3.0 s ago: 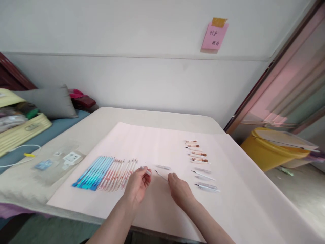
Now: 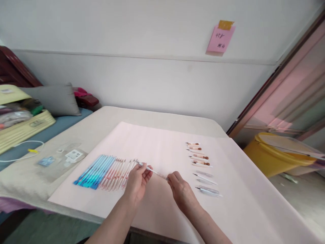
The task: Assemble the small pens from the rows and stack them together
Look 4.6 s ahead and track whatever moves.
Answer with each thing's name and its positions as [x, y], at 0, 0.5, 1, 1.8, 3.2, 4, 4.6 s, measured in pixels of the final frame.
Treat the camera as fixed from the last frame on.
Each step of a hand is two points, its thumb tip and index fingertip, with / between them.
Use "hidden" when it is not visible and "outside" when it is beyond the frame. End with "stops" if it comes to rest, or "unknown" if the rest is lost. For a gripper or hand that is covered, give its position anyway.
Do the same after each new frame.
translucent white pen front section: [141, 165] [145, 167] [147, 167] [150, 166] [153, 168] [156, 170] [157, 174]
left hand: [147, 163]/[146, 165] [150, 164]/[149, 166] [153, 167]/[143, 159] [153, 165]/[148, 158] [157, 168]/[154, 160] [158, 166]/[159, 170] [159, 170]/[160, 174]
right hand: [171, 181]/[167, 182] [169, 182]/[165, 184] [168, 183]/[164, 184] [170, 183]/[163, 178] [169, 183]/[163, 180] [169, 181]/[165, 183] [168, 180]/[167, 189]

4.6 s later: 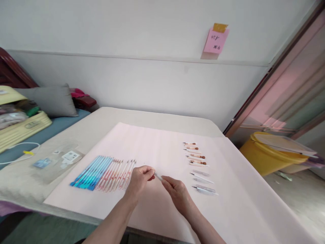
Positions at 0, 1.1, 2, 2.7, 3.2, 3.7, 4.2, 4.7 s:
left hand: [155, 170]/[157, 173] [156, 171]/[154, 168] [156, 170]/[155, 165] [156, 170]/[155, 165] [157, 169]/[155, 167] [156, 170]/[156, 164] [155, 168]/[153, 160] [154, 168]/[150, 159]
right hand: [164, 180]/[163, 189] [168, 185]/[165, 182] [164, 183]/[161, 180] [164, 184]/[161, 182] [161, 182]/[161, 189] [163, 186]/[165, 185] [163, 182]/[161, 184] [162, 183]/[160, 185]

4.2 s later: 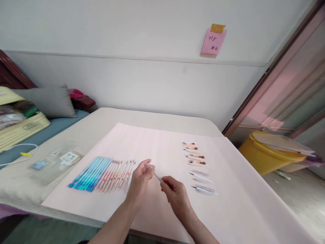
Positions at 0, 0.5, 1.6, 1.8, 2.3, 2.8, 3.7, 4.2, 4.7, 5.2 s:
translucent white pen front section: [152, 171] [150, 172] [150, 171] [151, 172] [142, 164] [133, 166] [137, 167] stops
translucent white pen barrel: [159, 179] [158, 180] [158, 181] [162, 186] [151, 182] [132, 182] hidden hidden hidden hidden
thin white pen refill: [205, 190] [205, 190] [205, 190] [205, 190] [205, 190] [205, 190] [205, 190] [205, 190] [201, 189] [197, 188]
left hand: [154, 169]/[152, 161] [153, 168]/[149, 159] [155, 171]/[152, 161] [155, 171]/[152, 161] [142, 160]/[138, 154] [133, 159]/[132, 157] [134, 178]/[139, 178] [139, 178]/[140, 178] [146, 183]/[147, 182] [146, 184]/[147, 183]
right hand: [162, 183]/[160, 185] [161, 183]/[159, 186] [161, 182]/[160, 189] [162, 181]/[158, 186] [159, 185]/[156, 187] [162, 184]/[159, 185] [160, 190]/[157, 193] [173, 188]/[170, 188] [193, 183]/[190, 184] [204, 187]/[201, 188]

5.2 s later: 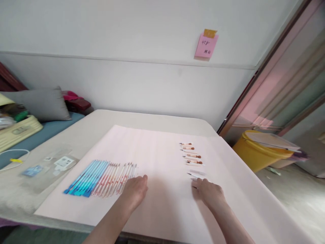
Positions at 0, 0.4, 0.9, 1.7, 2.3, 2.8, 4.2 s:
thin white pen refill: [196, 188] [172, 184] [167, 188] [169, 188] [162, 192] [163, 184] [159, 183]
translucent white pen barrel: hidden hidden [169, 187] [153, 180] [156, 173] stops
translucent white pen front section: hidden hidden [167, 191] [168, 190] [164, 188] [161, 186] [153, 176]
left hand: [145, 186]/[146, 184] [149, 187]/[150, 185] [157, 188]/[157, 186] [154, 175]/[152, 176] [151, 174]/[148, 173] [158, 182]/[156, 179] [153, 170]/[153, 172]
right hand: [202, 186]/[199, 187] [176, 186]/[175, 188] [177, 194]/[174, 190] [177, 188]/[173, 187] [172, 195]/[166, 194] [171, 192]/[167, 192] [162, 185]/[164, 192]

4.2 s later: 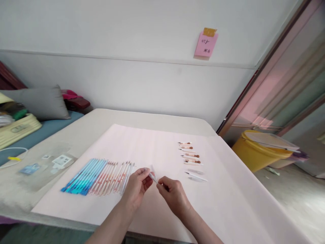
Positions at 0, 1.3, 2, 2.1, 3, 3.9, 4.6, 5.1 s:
thin white pen refill: [155, 181] [145, 172] [144, 172] [144, 172] hidden hidden hidden hidden
translucent white pen barrel: [153, 170] [154, 173] [153, 178] [154, 178] [155, 179] [152, 180] stops
translucent white pen front section: [150, 174] [136, 167] [132, 166] [133, 166] [141, 167] stops
left hand: [150, 169]/[150, 171] [138, 165]/[138, 165] [134, 164]/[133, 164] [135, 164]/[134, 164] [145, 165]/[146, 167] [145, 166]/[145, 168] [143, 165]/[144, 164] [143, 165]/[142, 163]
right hand: [159, 183]/[161, 190] [158, 189]/[154, 181] [162, 184]/[157, 182] [162, 183]/[157, 182] [160, 184]/[158, 184] [158, 182]/[156, 190] stops

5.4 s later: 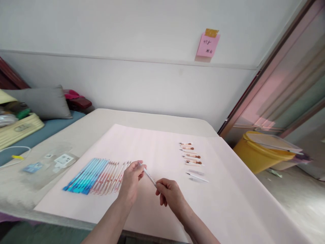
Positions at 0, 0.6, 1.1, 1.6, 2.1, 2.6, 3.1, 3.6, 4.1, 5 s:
left hand: [144, 164]/[143, 162] [144, 165]/[142, 161] [145, 165]/[143, 161] [144, 165]/[143, 163] [144, 165]/[144, 166] [145, 165]/[145, 165] [144, 166]/[145, 165] [145, 166]/[146, 167] stops
right hand: [157, 184]/[156, 191] [156, 185]/[156, 193] [156, 186]/[156, 191] [157, 184]/[156, 189] [160, 187]/[155, 183] [158, 186]/[155, 193] [157, 188]/[153, 191] [158, 189]/[156, 190] [157, 189]/[157, 194] [156, 192]/[155, 197]

